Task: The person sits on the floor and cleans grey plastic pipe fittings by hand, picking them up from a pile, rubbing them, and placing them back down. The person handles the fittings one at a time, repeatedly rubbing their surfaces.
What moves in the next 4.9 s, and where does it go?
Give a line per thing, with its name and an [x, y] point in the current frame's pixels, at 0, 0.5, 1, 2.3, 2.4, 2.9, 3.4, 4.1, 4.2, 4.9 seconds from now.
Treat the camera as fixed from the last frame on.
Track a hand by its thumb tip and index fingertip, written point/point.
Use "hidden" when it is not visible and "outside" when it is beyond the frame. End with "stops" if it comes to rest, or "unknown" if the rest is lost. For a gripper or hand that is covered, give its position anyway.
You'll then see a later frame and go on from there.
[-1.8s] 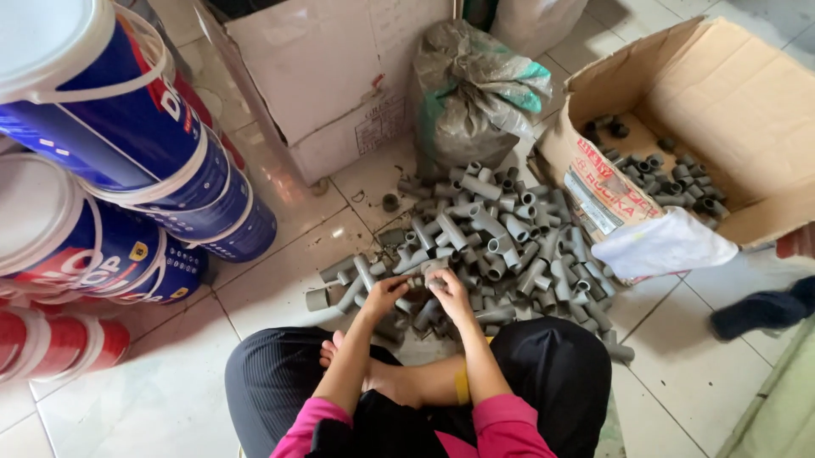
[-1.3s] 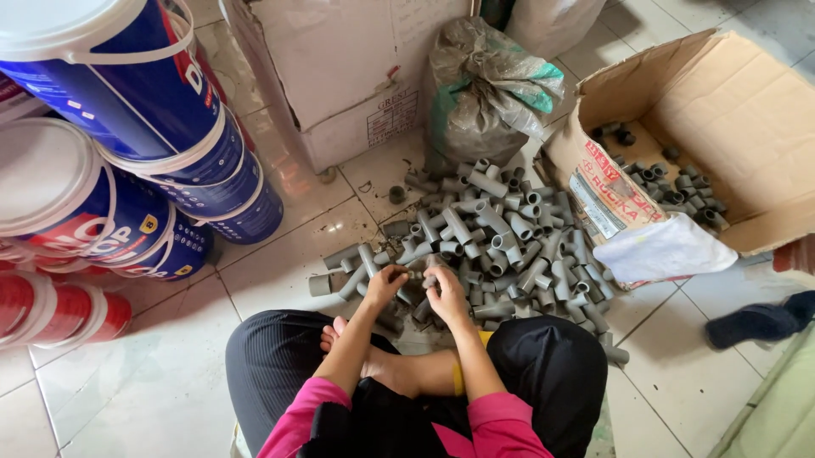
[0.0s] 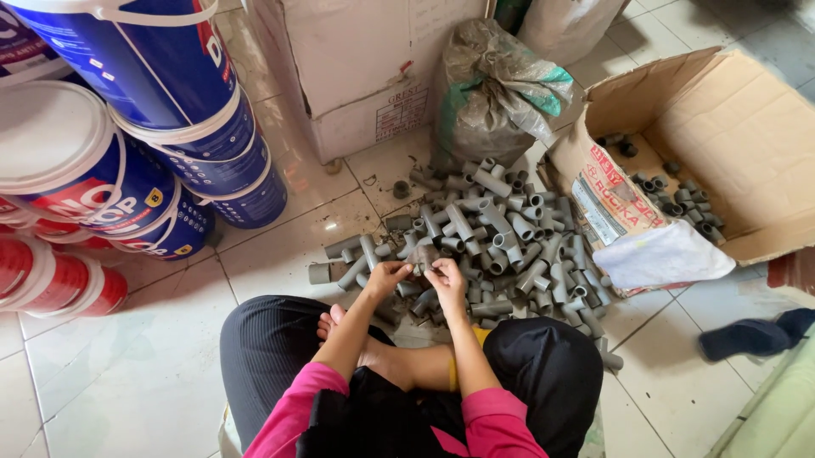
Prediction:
left hand: [415, 266]/[414, 267] [412, 267]/[413, 268] [419, 271]/[415, 266] [419, 273]/[414, 277] [419, 274]/[413, 273] [421, 278]/[412, 272] stops

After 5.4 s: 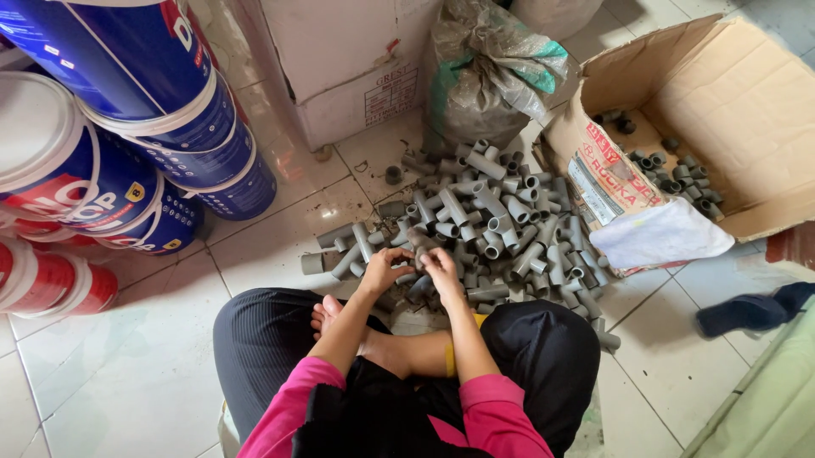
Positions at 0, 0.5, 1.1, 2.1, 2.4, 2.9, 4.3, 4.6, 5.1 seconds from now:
right hand: [421, 256]/[425, 255] [424, 254]/[428, 253] [426, 256]/[430, 255] [424, 257]/[428, 256] [440, 248]/[441, 249] [422, 255]/[428, 251] [425, 261]/[427, 257] [423, 259]/[426, 254] [428, 260]/[432, 254]

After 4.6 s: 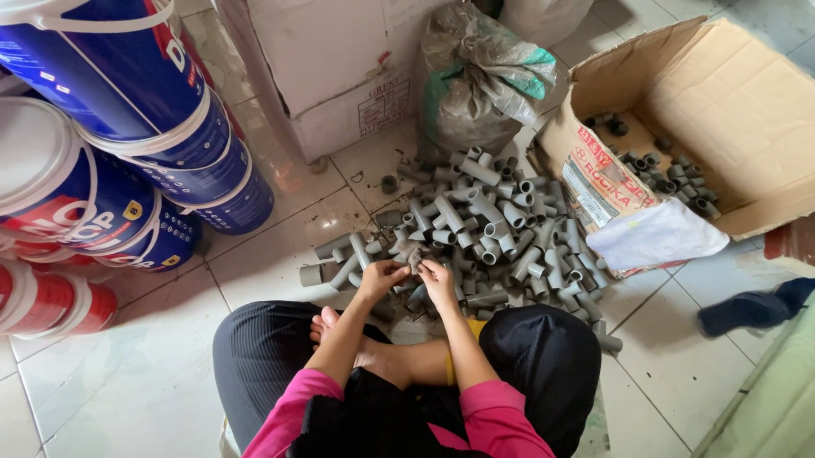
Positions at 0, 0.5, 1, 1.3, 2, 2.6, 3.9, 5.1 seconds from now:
small grey pipe fitting: [414, 268] [416, 274] [409, 271] [414, 258] [459, 254] [503, 256] hidden hidden
brown cleaning rag: [415, 257] [419, 259] [421, 258] [406, 277] [416, 271] [417, 270] [423, 250] [418, 252]
left hand: [411, 269]/[405, 270] [413, 281]/[411, 269] [415, 280]/[410, 262] [400, 275]/[395, 260] [402, 279]/[400, 269] [403, 281]/[402, 271] [395, 268]/[395, 259] [331, 170]/[325, 175]
right hand: [418, 266]/[421, 260] [424, 266]/[428, 260] [412, 270]/[417, 263] [424, 278]/[424, 267] [457, 265]/[455, 252] [492, 255]/[511, 248] [426, 260]/[432, 264] [422, 252]/[425, 255]

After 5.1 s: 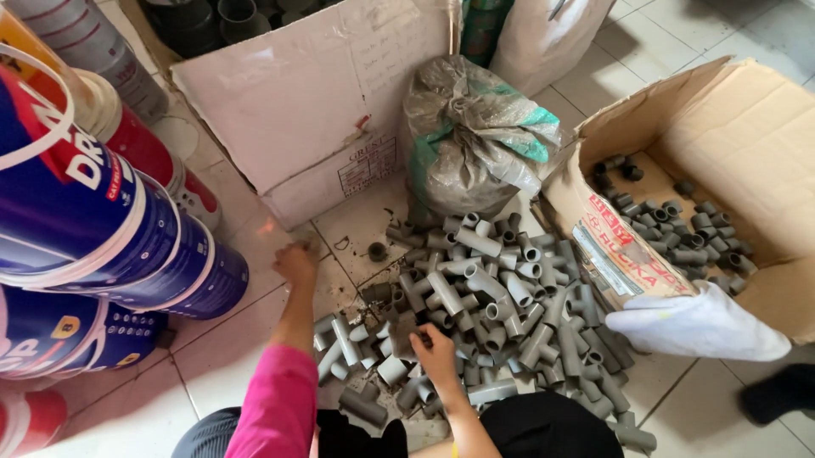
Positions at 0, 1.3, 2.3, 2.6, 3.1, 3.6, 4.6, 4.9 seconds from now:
small beige pipe fitting: [303, 247] hidden hidden [430, 370] [421, 366] [423, 371] hidden hidden
brown cleaning rag: [407, 335] [436, 356] [438, 369] [435, 368] [437, 370] [437, 359] [427, 363] [424, 365]
left hand: [315, 243]/[309, 247] [434, 374]/[428, 360] [435, 384]/[430, 369] [436, 380]/[433, 367] [426, 365]/[428, 370] [429, 380]/[425, 360] [409, 369]/[413, 351] [411, 375]/[414, 350]
right hand: [412, 335]/[415, 338] [426, 368]/[433, 346] [428, 357]/[433, 357] [430, 351]/[433, 345] [427, 354]/[433, 341] [428, 344]/[431, 339] [419, 373]/[424, 344] [419, 369]/[422, 349]

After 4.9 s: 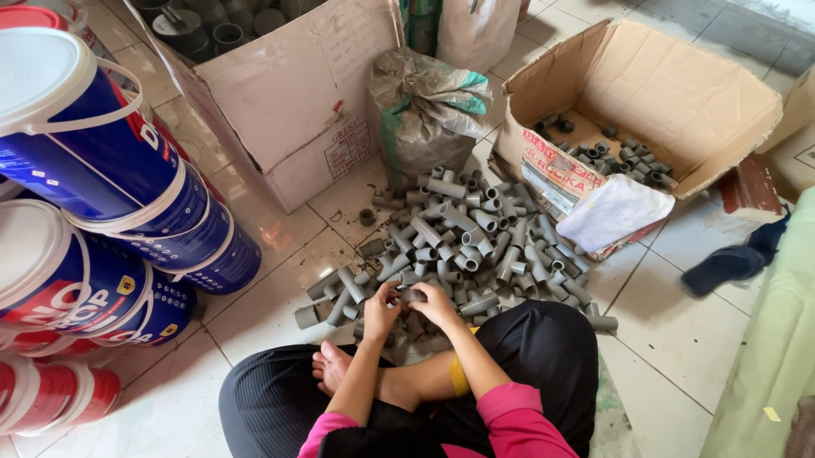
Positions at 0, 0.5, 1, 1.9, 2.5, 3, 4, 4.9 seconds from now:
small beige pipe fitting: hidden hidden [391, 287] [390, 293] [389, 297] [398, 295] [375, 294] [383, 296]
left hand: [401, 306]/[400, 284] [404, 308]/[395, 278] [398, 291]/[388, 281] [405, 300]/[405, 293] [396, 294]/[393, 294] [400, 296]/[399, 297] [376, 287]/[379, 292] [375, 287]/[379, 290]
right hand: [408, 302]/[408, 287] [425, 291]/[422, 281] [410, 284]/[410, 280] [403, 311]/[412, 292] [404, 305]/[404, 296] [398, 303]/[401, 292] [418, 286]/[423, 273] [413, 301]/[411, 291]

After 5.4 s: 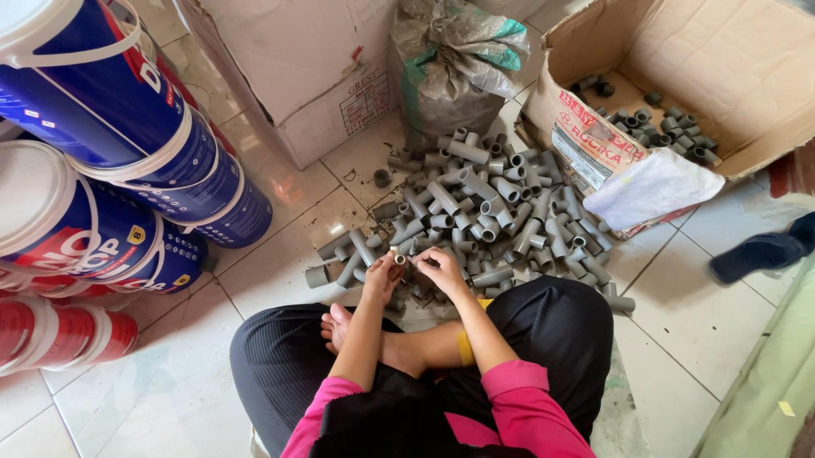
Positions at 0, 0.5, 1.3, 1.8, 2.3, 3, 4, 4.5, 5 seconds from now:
brown cleaning rag: [419, 271] [413, 274] [418, 270] [423, 272] [423, 268] [422, 274] [394, 268] [394, 267] [404, 271]
left hand: [391, 250]/[393, 253] [396, 253]/[394, 255] [401, 254]/[399, 255] [412, 257]/[408, 254] [402, 251]/[400, 252] [410, 259]/[407, 251] [374, 266]/[366, 243] [380, 260]/[377, 245] [401, 263]/[405, 250]
right hand: [418, 263]/[415, 259] [411, 269]/[409, 263] [412, 267]/[412, 263] [419, 265]/[423, 256] [415, 263]/[421, 254] [417, 264]/[425, 255] [402, 255]/[400, 247] [405, 258]/[407, 249] [404, 271]/[403, 254]

